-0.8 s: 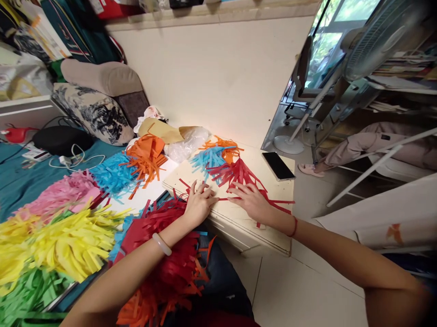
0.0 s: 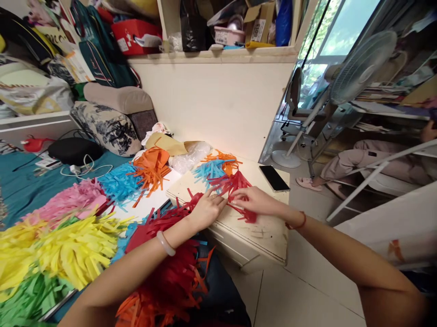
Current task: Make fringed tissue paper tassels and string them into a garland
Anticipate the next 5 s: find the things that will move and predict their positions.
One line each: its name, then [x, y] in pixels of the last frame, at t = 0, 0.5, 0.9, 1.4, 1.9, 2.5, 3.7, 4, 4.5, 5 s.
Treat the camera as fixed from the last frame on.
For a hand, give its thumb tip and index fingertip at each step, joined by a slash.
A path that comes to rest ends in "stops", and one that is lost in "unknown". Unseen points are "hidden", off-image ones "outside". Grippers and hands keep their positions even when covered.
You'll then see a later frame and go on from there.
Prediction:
red tissue paper tassel: [231, 205] [218, 211] [203, 209] [174, 196] [170, 205] [180, 205] [192, 212] [195, 210] [198, 205] [200, 203]
left hand: [223, 203]/[228, 203] [206, 187]/[211, 184] [197, 184]/[200, 175] [162, 175]/[165, 178] [164, 180]/[169, 183] [184, 180]/[184, 185] [196, 195]/[200, 190] [200, 194]/[203, 187] [203, 198]/[206, 190] [204, 196]/[210, 199]
right hand: [231, 201]/[230, 203] [209, 203]/[208, 206] [196, 194]/[195, 197] [178, 156]/[179, 153] unknown

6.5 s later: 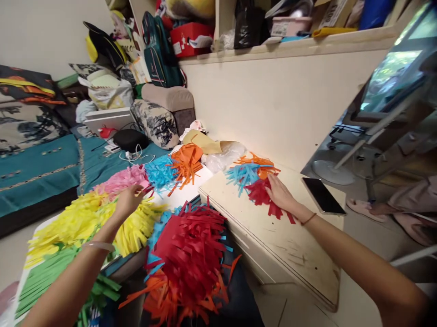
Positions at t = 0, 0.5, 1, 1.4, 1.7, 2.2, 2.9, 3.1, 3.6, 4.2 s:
red tissue paper tassel: [263, 193] [279, 191] stops
stack of yellow fringed tissue sheets: [133, 225] [120, 225] [111, 225] [77, 207] hidden [215, 228] [214, 247] [215, 247] [214, 245] [221, 252]
right hand: [266, 183]/[263, 171] [245, 175]/[240, 163] [234, 199]/[226, 193] [228, 193]/[220, 190] [194, 208]/[176, 208] [210, 219]/[213, 205] [217, 227]/[222, 226] [220, 226]/[226, 226] [217, 241]/[222, 227] [229, 201]/[229, 202]

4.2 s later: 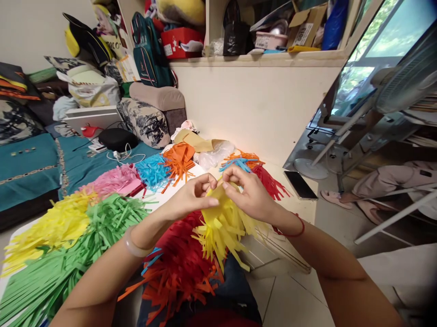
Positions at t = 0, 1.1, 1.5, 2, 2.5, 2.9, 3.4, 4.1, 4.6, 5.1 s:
stack of yellow fringed tissue sheets: [221, 220] [251, 279] stops
yellow fringed tissue sheet (tassel): hidden [243, 195] [254, 181] [250, 185] [234, 184] [253, 207] [262, 212] [259, 208] [262, 211] [252, 208]
left hand: [220, 201]/[213, 191] [243, 198]/[236, 190] [238, 181]/[235, 186] [230, 186]/[228, 191] [215, 192]/[216, 194] [244, 218]/[244, 219] [240, 219]/[240, 220] [244, 216]/[240, 219] [244, 219]/[240, 220] [241, 210]/[236, 216]
right hand: [225, 184]/[224, 185] [246, 164]/[246, 162] [276, 179]/[273, 165] [254, 183]/[257, 158] [260, 183]/[243, 169] [263, 229]/[258, 205] [288, 230]/[294, 231] [286, 215]/[281, 204] [332, 227]/[326, 225] unknown

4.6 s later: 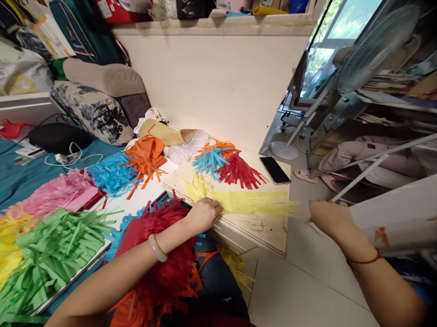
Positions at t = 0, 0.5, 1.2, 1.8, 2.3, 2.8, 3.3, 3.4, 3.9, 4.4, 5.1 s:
yellow fringed tissue sheet (tassel): [239, 202] [229, 200] [227, 199] [233, 198] [232, 199] [231, 198] [231, 198] [231, 198] [231, 197] [235, 197] [232, 200]
left hand: [221, 214]/[218, 214] [218, 205]/[214, 211] [214, 197]/[210, 198] [223, 207]/[225, 204] [230, 204]/[226, 202] [225, 202]/[224, 204] [220, 195]/[216, 198] [219, 193]/[215, 197] [222, 193]/[223, 192] [227, 198]/[224, 200] [219, 200]/[217, 200]

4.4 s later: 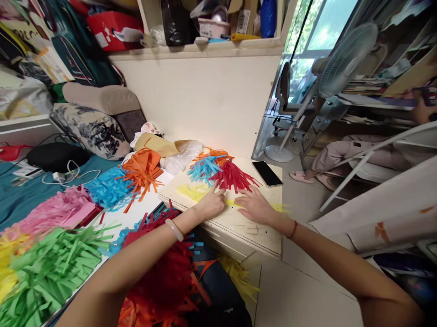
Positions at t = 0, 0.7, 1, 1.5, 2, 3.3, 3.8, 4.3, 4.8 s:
yellow fringed tissue sheet (tassel): [230, 202] [228, 205] [227, 205] [226, 204] [229, 204] [224, 207] [224, 206] [226, 201] [208, 205]
left hand: [222, 203]/[220, 206] [215, 206]/[213, 207] [213, 203]/[210, 205] [213, 200]/[213, 201] [217, 206]/[218, 208] [211, 205]/[210, 207] [214, 208]/[219, 208] [221, 205]/[223, 211] [205, 186]/[209, 184]
right hand: [240, 209]/[236, 204] [240, 205]/[242, 208] [241, 202]/[242, 205] [239, 200]/[238, 200] [245, 208]/[236, 204] [238, 205]/[240, 208] [235, 210]/[224, 209] [228, 204]/[228, 207] [205, 195]/[202, 200]

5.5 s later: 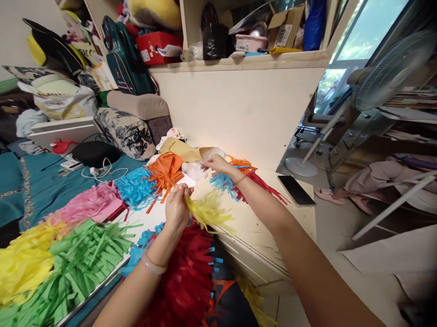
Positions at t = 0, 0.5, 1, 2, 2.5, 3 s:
yellow fringed tissue sheet (tassel): [205, 211] [198, 230] [204, 230] [212, 239] [211, 244] [208, 248]
left hand: [189, 183]/[189, 191] [185, 193]/[187, 199] [199, 185]/[200, 193] [219, 213]/[221, 214] [225, 211]/[225, 215] [228, 207]/[228, 210]
right hand: [197, 173]/[199, 171] [193, 168]/[196, 164] [200, 158]/[204, 162] [229, 212]/[232, 217] [232, 212]/[230, 216] [230, 204]/[228, 203]

